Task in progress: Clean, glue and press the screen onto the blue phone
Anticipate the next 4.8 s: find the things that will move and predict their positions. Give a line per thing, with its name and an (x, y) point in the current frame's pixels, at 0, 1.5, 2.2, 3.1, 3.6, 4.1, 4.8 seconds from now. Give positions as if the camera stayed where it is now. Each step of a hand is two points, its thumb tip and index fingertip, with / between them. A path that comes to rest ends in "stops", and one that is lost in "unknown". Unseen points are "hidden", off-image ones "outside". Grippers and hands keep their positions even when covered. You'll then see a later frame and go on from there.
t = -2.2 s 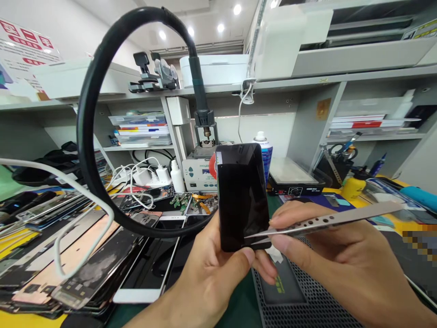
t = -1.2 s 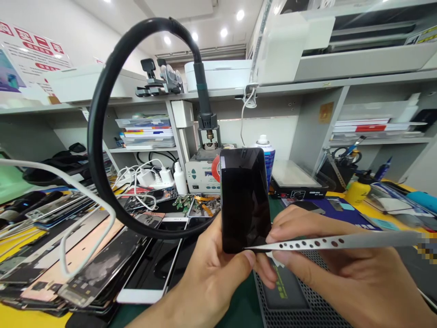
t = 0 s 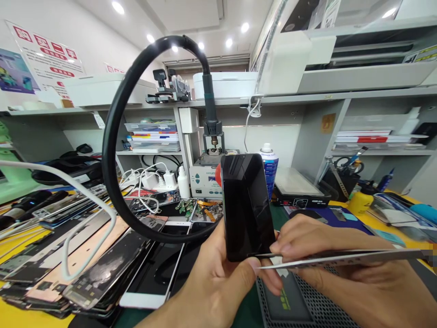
perforated metal tweezers: (338, 259) (340, 260) (340, 260) (335, 259) (338, 259) (348, 248) (348, 252)
left hand: (270, 254)/(267, 243) (275, 256)/(271, 239) (278, 255)/(274, 229) (278, 256)/(269, 251) (281, 256)/(273, 231) (271, 258)/(270, 240) (274, 260)/(273, 250)
right hand: (293, 273)/(285, 267) (292, 273)/(287, 269) (289, 268)/(286, 267) (289, 268)/(283, 266) (291, 268)/(284, 265) (298, 254)/(301, 255) (286, 256)/(290, 274)

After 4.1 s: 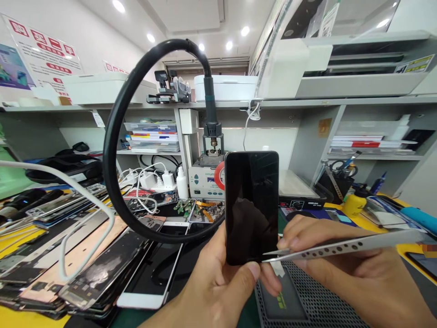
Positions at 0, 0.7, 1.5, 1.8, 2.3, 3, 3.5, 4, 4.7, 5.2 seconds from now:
smartphone with black screen: (251, 207) (250, 207) (239, 201) (241, 200) (240, 201) (241, 202) (243, 203) (243, 204) (247, 207) (247, 207)
perforated metal tweezers: (341, 247) (341, 251) (334, 246) (333, 244) (331, 245) (332, 249) (334, 250) (332, 251) (335, 246) (332, 248)
left hand: (270, 257)/(268, 240) (272, 258)/(271, 250) (263, 251)/(265, 243) (262, 251)/(265, 243) (263, 250)/(266, 242) (262, 250)/(264, 244) (265, 250)/(264, 244) (269, 252)/(266, 238) (262, 256)/(270, 242) (258, 254)/(268, 242)
right hand: (294, 252)/(297, 253) (283, 254)/(287, 272) (277, 241)/(281, 273) (278, 239)/(286, 270) (275, 240)/(279, 268) (276, 245)/(281, 277) (275, 246)/(279, 279) (275, 247)/(281, 283) (281, 241)/(279, 259) (277, 243)/(275, 262)

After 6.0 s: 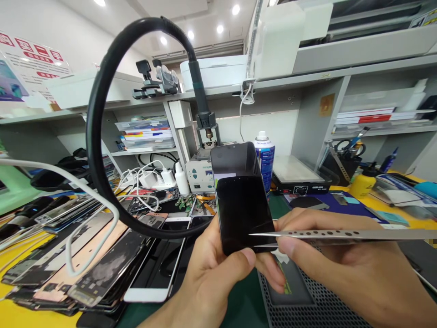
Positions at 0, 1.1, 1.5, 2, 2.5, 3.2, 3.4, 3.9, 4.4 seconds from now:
smartphone with black screen: (242, 197) (242, 197) (241, 195) (240, 194) (242, 197) (220, 185) (222, 187) (223, 190) (226, 192)
perforated metal tweezers: (338, 236) (340, 235) (348, 222) (361, 207) (369, 202) (331, 170) (326, 177) (289, 216) (289, 207)
left hand: (256, 246)/(267, 228) (261, 245)/(267, 234) (261, 241)/(263, 229) (250, 236)/(265, 227) (246, 234)/(261, 227) (244, 214)/(236, 206) (244, 214)/(237, 206) (243, 215)/(238, 207) (242, 217)/(239, 212)
right hand: (275, 235)/(272, 259) (276, 234)/(276, 260) (285, 225)/(284, 236) (305, 205)/(303, 210) (314, 197)/(313, 210) (309, 186)/(317, 203) (312, 191)/(315, 202) (315, 214)/(299, 212) (297, 209)/(288, 206)

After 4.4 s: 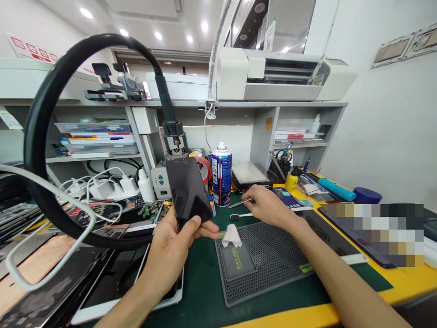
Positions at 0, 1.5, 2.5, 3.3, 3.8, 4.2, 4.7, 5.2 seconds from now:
smartphone with black screen: (188, 193) (202, 195) (203, 198) (188, 220) (173, 219) (171, 219) (174, 221) (178, 219)
small white wiping cloth: (231, 236) (215, 223) (209, 228) (206, 250) (218, 222) (211, 228) (209, 239) (204, 252)
left hand: (201, 212)/(200, 209) (214, 228)/(214, 209) (215, 261)/(218, 214) (168, 196)/(209, 215) (150, 195)/(196, 210) (149, 196)/(195, 207) (158, 197)/(197, 207) (163, 196)/(199, 208)
right hand: (248, 203)/(243, 202) (216, 220)/(225, 223) (205, 228)/(214, 243) (202, 256)/(210, 269) (216, 222)/(220, 235) (206, 237)/(211, 241) (195, 241)/(212, 250) (192, 250)/(204, 273)

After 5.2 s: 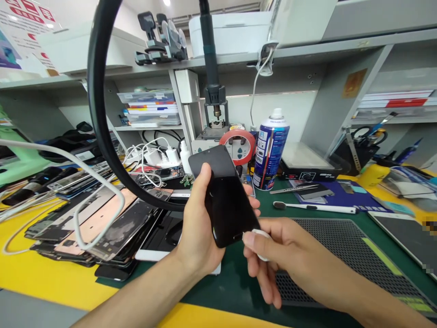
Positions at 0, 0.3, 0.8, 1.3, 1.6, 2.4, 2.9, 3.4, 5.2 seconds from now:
smartphone with black screen: (225, 195) (226, 195) (220, 194) (222, 196) (222, 197) (227, 201) (224, 197) (239, 208) hidden
small white wiping cloth: (260, 242) (258, 251) (256, 235) (252, 236) (258, 228) (253, 236) (273, 212) (269, 232) (290, 236)
left hand: (209, 166)/(250, 187) (209, 166)/(251, 185) (203, 165)/(241, 182) (208, 167)/(238, 186) (209, 168)/(235, 177) (217, 175)/(238, 188) (218, 173)/(239, 180) (248, 184)/(250, 191) unknown
right hand: (241, 234)/(253, 263) (241, 253)/(256, 282) (243, 220)/(254, 262) (228, 232)/(239, 241) (240, 223)/(246, 253) (232, 230)/(243, 259) (262, 201)/(267, 235) (246, 224)/(277, 242) (290, 242)/(286, 253)

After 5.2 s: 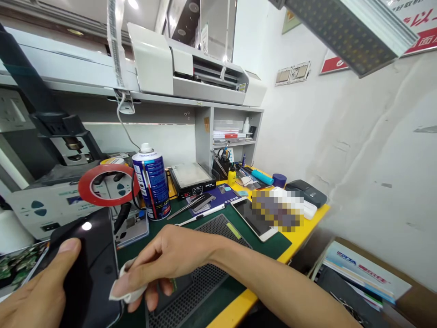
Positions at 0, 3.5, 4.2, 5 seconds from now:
smartphone with black screen: hidden (124, 296) (99, 287) (128, 302)
small white wiping cloth: (128, 282) (142, 235) (113, 278) (142, 235)
right hand: (113, 295)/(129, 302) (142, 224)/(157, 250) (114, 257)/(139, 282) (139, 221)/(150, 249)

